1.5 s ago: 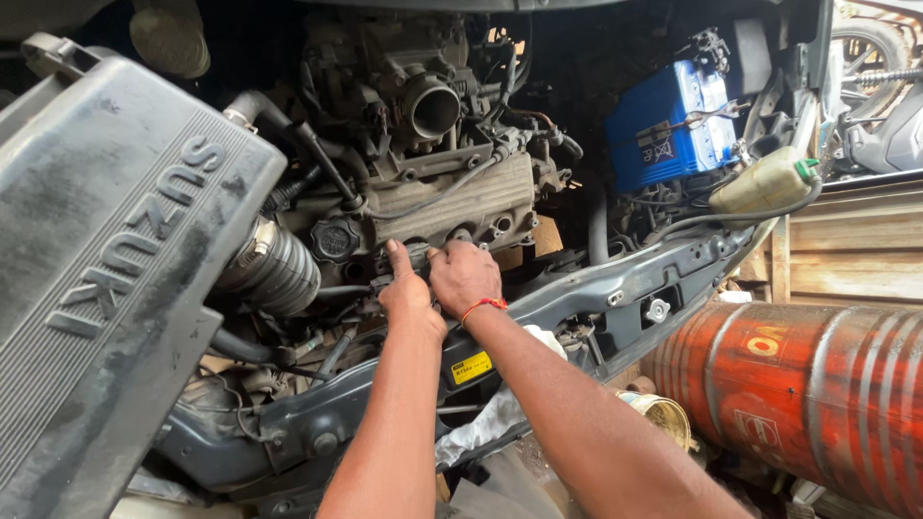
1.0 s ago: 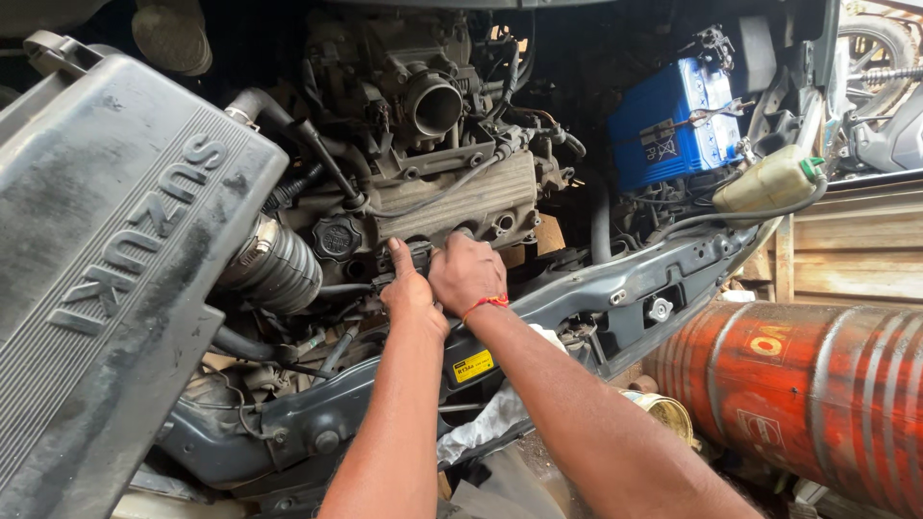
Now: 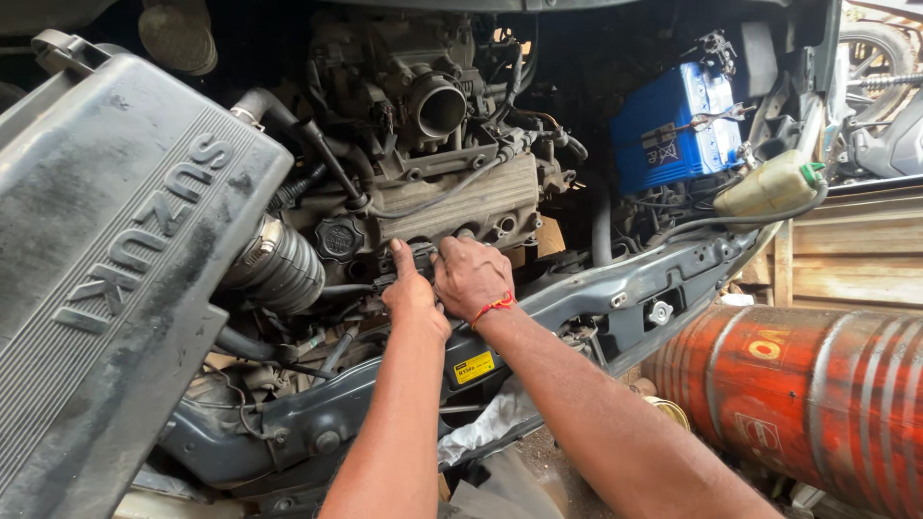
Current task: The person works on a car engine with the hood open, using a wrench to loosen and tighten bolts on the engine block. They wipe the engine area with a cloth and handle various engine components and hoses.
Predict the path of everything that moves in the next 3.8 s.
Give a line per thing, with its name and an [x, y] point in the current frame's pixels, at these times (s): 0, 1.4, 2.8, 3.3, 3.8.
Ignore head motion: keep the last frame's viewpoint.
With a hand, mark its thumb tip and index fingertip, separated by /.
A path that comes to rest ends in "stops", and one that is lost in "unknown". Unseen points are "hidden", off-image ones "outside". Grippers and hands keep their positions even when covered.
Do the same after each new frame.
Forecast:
dark grey ignition coil: [421, 259] [421, 260] [412, 264] [406, 266] [400, 259]
left hand: [395, 240]/[419, 268] [394, 236]/[424, 266] [377, 244]/[420, 264] [371, 255]/[370, 273] [361, 245]/[361, 256]
right hand: [434, 257]/[449, 261] [435, 259]/[444, 257] [432, 256]/[445, 256] [429, 254]/[442, 255] [434, 234]/[451, 231]

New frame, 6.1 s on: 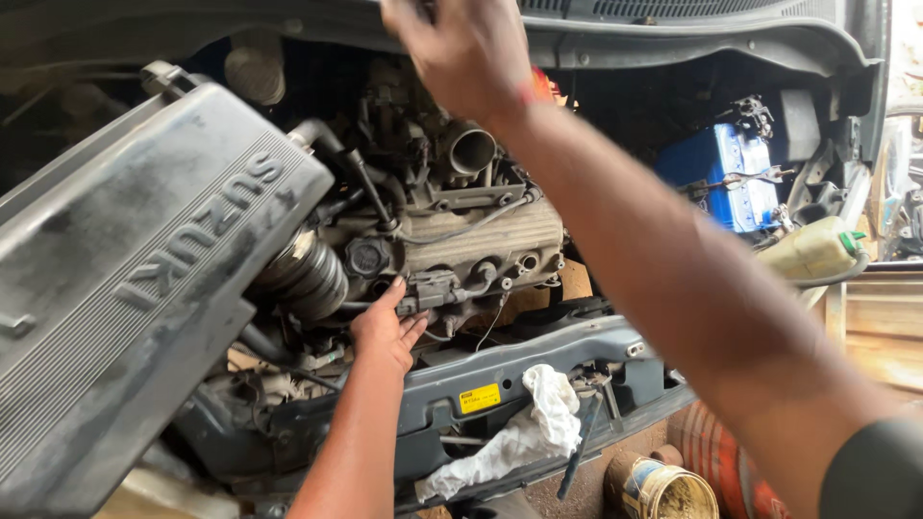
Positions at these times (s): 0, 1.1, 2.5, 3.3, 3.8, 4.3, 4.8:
dark grey ignition coil: [431, 290] [414, 311] [412, 308] [412, 304] [410, 299] [400, 292] hidden
left hand: [402, 279]/[406, 292] [403, 283]/[410, 292] [407, 308]/[409, 304] [410, 307]/[413, 302] [405, 302]/[410, 302] [393, 298]/[399, 300] [391, 308]/[394, 308]
right hand: [393, 6]/[407, 5] [415, 306]/[413, 297] [414, 308]/[420, 305] [407, 303]/[420, 304] [409, 289]/[427, 306] [396, 290]/[417, 304] [404, 292]/[422, 288]

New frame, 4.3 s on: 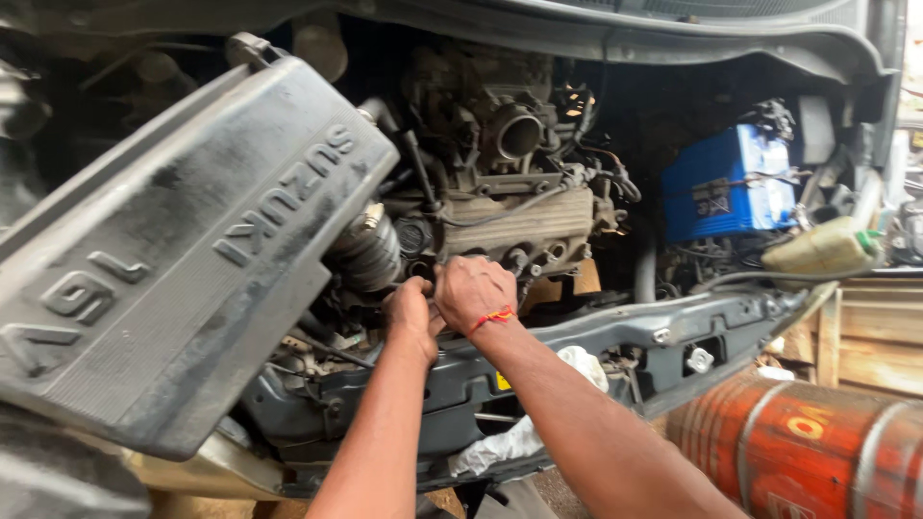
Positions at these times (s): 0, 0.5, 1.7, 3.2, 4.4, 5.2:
T-handle socket wrench with blue grip: [502, 418] [502, 418] [502, 418] [770, 505] [518, 349] [534, 332]
dark grey ignition coil: [436, 277] hidden [463, 280] stops
left hand: [426, 284]/[431, 286] [427, 292]/[428, 292] [462, 283]/[444, 286] [455, 319]/[437, 317] [555, 398]/[546, 340] [580, 367]/[572, 364]
right hand: [437, 272]/[454, 288] [442, 275]/[459, 272] [567, 510]/[571, 501] outside [554, 426]/[559, 386] [592, 412]/[621, 413]

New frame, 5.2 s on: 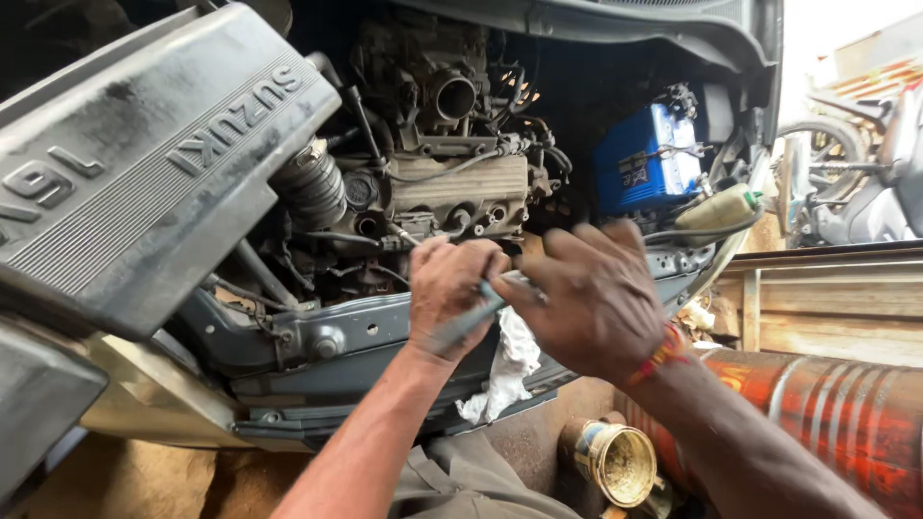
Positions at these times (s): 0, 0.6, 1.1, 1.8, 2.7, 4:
T-handle socket wrench with blue grip: [486, 290] [489, 287] [489, 297] [499, 285] [486, 283] [455, 301]
left hand: [503, 265]/[496, 261] [502, 257]/[499, 262] [497, 260]/[496, 272] [505, 267]/[500, 269] [486, 248]/[486, 246] [457, 257]/[459, 246]
right hand: [507, 289]/[533, 294] [471, 392]/[492, 323] [503, 320]/[553, 320] [525, 304]/[517, 273] [518, 325]/[531, 285] [448, 366]/[452, 337]

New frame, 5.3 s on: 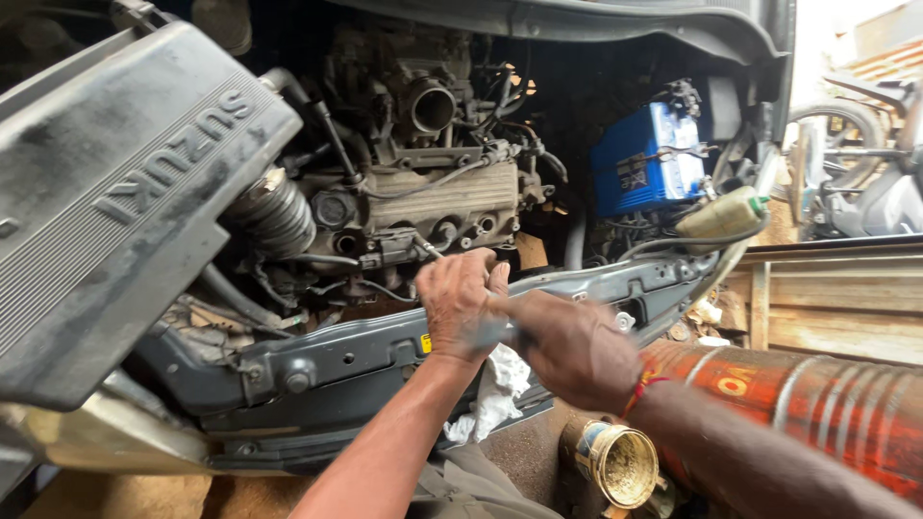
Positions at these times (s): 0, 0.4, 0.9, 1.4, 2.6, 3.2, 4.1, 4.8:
T-handle socket wrench with blue grip: [487, 300] [509, 301] [494, 304] [503, 268] [541, 404] [559, 373] [559, 366] [613, 349]
white cloth rag: [498, 389] [498, 389] [498, 389] [498, 389] [498, 389] [498, 389] [498, 389] [538, 369]
left hand: [507, 266]/[494, 258] [516, 283]/[521, 273] [509, 270]/[511, 261] [501, 267]/[505, 255] [470, 415]/[471, 401] [470, 392]/[476, 389] [482, 387]/[487, 372] [472, 399]/[479, 378]
right hand: [522, 335]/[495, 305] [572, 340]/[534, 316] [511, 335]/[520, 317] [488, 318]/[484, 310] [565, 395]/[564, 373] [557, 357]/[563, 342] [561, 361]/[571, 339] [505, 401]/[523, 390]

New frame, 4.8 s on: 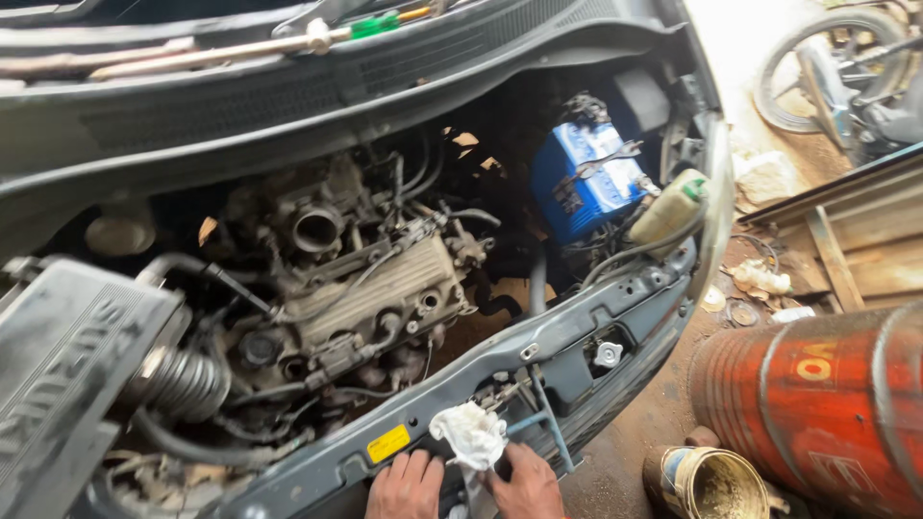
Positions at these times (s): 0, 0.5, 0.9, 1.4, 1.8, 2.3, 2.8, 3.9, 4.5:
white cloth rag: [472, 437] [492, 463] [628, 458] [585, 406] [556, 403] [605, 431] [571, 428] [505, 350] [515, 341]
left hand: [437, 480]/[438, 457] [440, 462]/[442, 446] [443, 458]/[441, 438] [436, 450]/[433, 434] [426, 461]/[424, 439] [410, 484]/[406, 451] [382, 316]/[364, 295] [456, 194]/[458, 184] [470, 106]/[466, 102]
right hand: [482, 469]/[500, 450] outside/[547, 506] [689, 462]/[646, 443] [603, 435]/[581, 396] [551, 435]/[551, 385] [604, 414]/[586, 379] [583, 394]/[541, 379] [491, 289]/[498, 282] [498, 291]/[502, 285]

